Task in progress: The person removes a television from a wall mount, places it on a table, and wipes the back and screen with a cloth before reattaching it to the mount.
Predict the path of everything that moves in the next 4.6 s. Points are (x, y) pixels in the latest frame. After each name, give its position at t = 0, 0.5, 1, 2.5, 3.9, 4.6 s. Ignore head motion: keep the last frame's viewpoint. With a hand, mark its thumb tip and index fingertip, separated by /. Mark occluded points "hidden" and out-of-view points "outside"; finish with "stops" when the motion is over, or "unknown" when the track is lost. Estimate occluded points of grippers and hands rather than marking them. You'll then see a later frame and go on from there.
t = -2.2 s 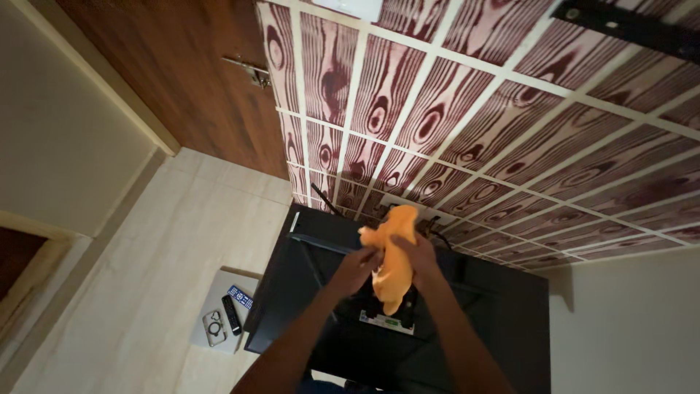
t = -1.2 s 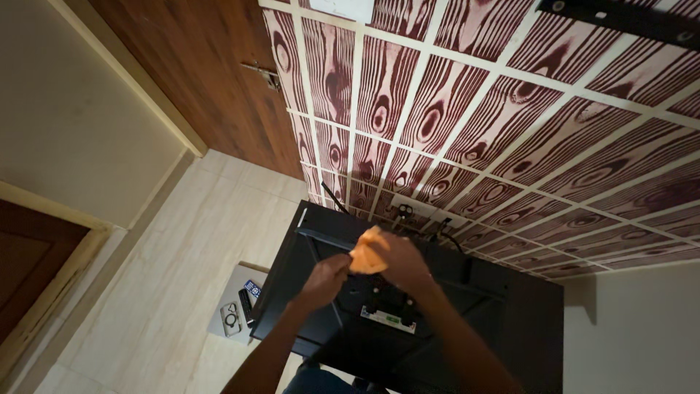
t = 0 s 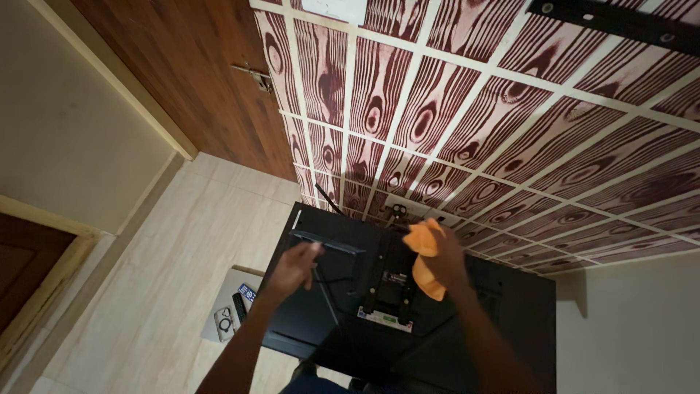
orange cloth: (424, 252) (387, 249) (390, 243) (376, 271) (352, 256) (318, 263)
thin black power cord: (317, 251) (352, 258) (364, 237) (295, 254) stops
left hand: (315, 247)/(322, 255) (347, 261)/(354, 262) (380, 248)/(370, 231) (315, 332)/(317, 274) (316, 333)/(320, 276) (280, 305)/(268, 288)
right hand: (421, 254)/(430, 225) (383, 259)/(381, 235) (396, 255)/(397, 229) (349, 273)/(352, 258) (342, 264)/(343, 247) (293, 275)/(277, 259)

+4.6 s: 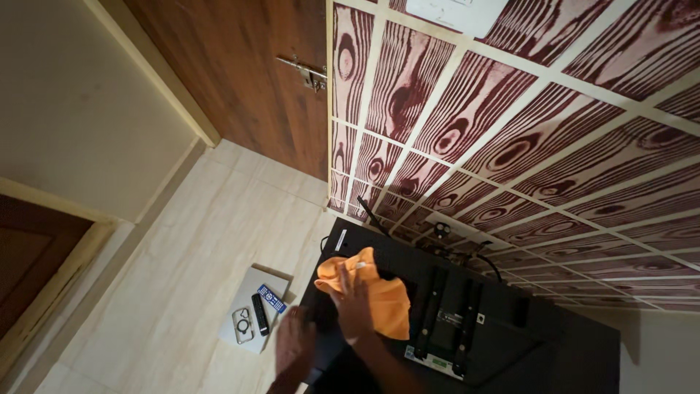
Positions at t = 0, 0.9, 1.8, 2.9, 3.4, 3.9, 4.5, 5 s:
orange cloth: (367, 290) (409, 286) (430, 285) (448, 265) (386, 357) (401, 303) (407, 329) (512, 301)
left hand: (320, 330)/(308, 309) (407, 318)/(432, 288) (440, 302)/(465, 286) (432, 302)/(452, 274) (377, 369)/(397, 352) (395, 342)/(419, 316) (398, 366)/(406, 341) (403, 387)/(377, 331)
right hand: (339, 300)/(323, 281) (447, 324)/(470, 302) (447, 339)/(479, 321) (459, 342)/(489, 324) (455, 338)/(486, 320) (449, 337)/(484, 319) (445, 352)/(460, 325) (482, 309)/(484, 295)

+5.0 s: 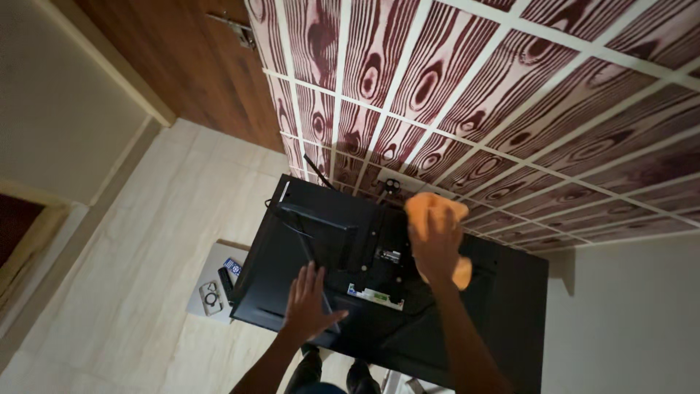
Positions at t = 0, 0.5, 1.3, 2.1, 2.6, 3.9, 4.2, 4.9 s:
orange cloth: (437, 224) (408, 263) (448, 235) (425, 226) (433, 228) (437, 210) (434, 217) (434, 307)
left hand: (346, 312)/(320, 267) (350, 327)/(316, 279) (380, 329)/(354, 276) (382, 330)/(355, 276) (382, 328)/(355, 275) (381, 329)/(353, 277) stops
right hand: (413, 236)/(413, 223) (394, 292)/(385, 282) (424, 232)/(427, 215) (435, 242)/(417, 235) (434, 244)/(425, 241) (435, 215)/(438, 202) (434, 230)/(429, 216) (444, 308)/(428, 290)

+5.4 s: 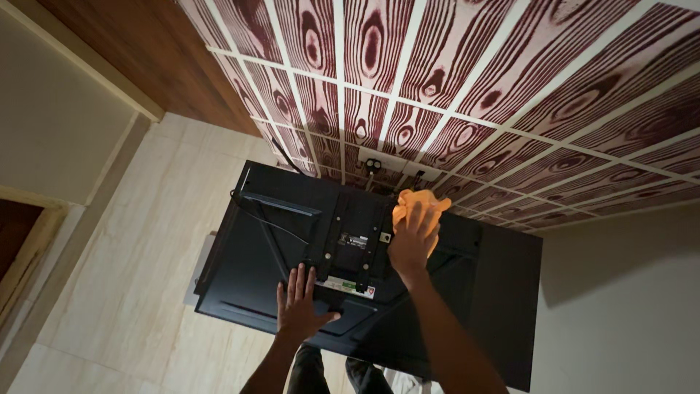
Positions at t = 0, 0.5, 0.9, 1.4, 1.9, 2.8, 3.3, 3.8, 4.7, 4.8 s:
orange cloth: (419, 216) (394, 297) (407, 296) (330, 289) (210, 254) (219, 225) (289, 285) (218, 230) (415, 250) (412, 252)
left hand: (340, 314)/(310, 266) (334, 312)/(306, 265) (311, 315)/(295, 268) (267, 302)/(260, 272) (201, 288)/(183, 254) (237, 250)/(234, 234) (273, 318)/(288, 297) (228, 268)/(224, 246) (371, 318)/(323, 277) (377, 318)/(327, 279)
right hand: (397, 234)/(403, 212) (400, 328)/(385, 310) (373, 312)/(383, 284) (301, 300)/(306, 278) (211, 288)/(201, 267) (338, 314)/(341, 298) (320, 300)/(322, 284) (320, 302)/(332, 285) (400, 280)/(413, 242) (393, 285)/(398, 245)

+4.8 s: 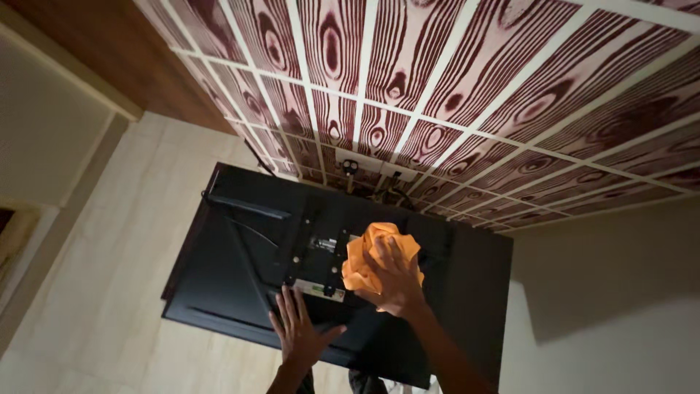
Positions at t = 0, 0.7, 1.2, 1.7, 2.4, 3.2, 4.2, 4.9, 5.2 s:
orange cloth: (380, 257) (436, 269) (415, 225) (409, 221) (399, 227) (407, 197) (441, 241) (450, 213) (422, 227)
left hand: (344, 325)/(293, 285) (354, 330)/(309, 287) (354, 328)/(309, 284) (352, 326)/(310, 284) (357, 327)/(307, 284) (358, 330)/(310, 286) stops
right hand: (359, 291)/(365, 250) (435, 283)/(429, 265) (398, 238)/(396, 225) (398, 230)/(395, 215) (396, 237)/(383, 203) (399, 201)/(418, 170) (446, 267)/(448, 233) (442, 225)/(459, 205) (419, 236)/(419, 211)

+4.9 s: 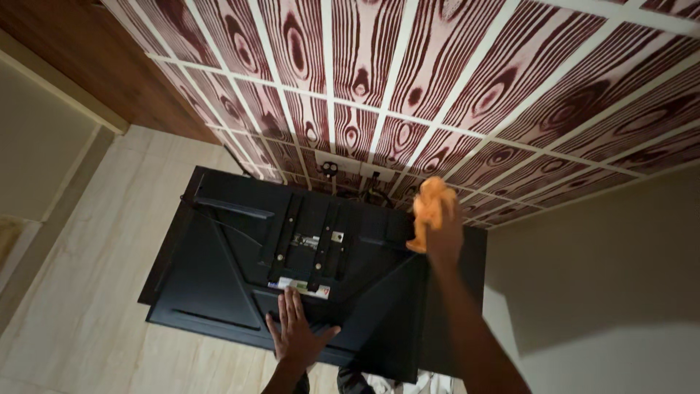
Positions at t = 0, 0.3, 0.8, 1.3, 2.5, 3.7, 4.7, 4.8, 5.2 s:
orange cloth: (432, 210) (405, 225) (397, 222) (345, 227) (418, 242) (408, 277) (371, 266) (374, 261) (419, 268)
left hand: (339, 330)/(292, 290) (340, 328)/(293, 289) (341, 328)/(294, 286) (350, 331)/(316, 288) (381, 333)/(363, 283) (359, 352)/(348, 304) (352, 346)/(335, 303) (352, 345)/(336, 302) (351, 338)/(335, 297)
right hand: (425, 223)/(440, 202) (403, 234)/(402, 209) (395, 236)/(389, 211) (358, 247)/(346, 223) (416, 265)/(413, 241) (391, 301)/(414, 271) (358, 273)/(353, 245) (364, 269)/(355, 242) (406, 273)/(397, 252)

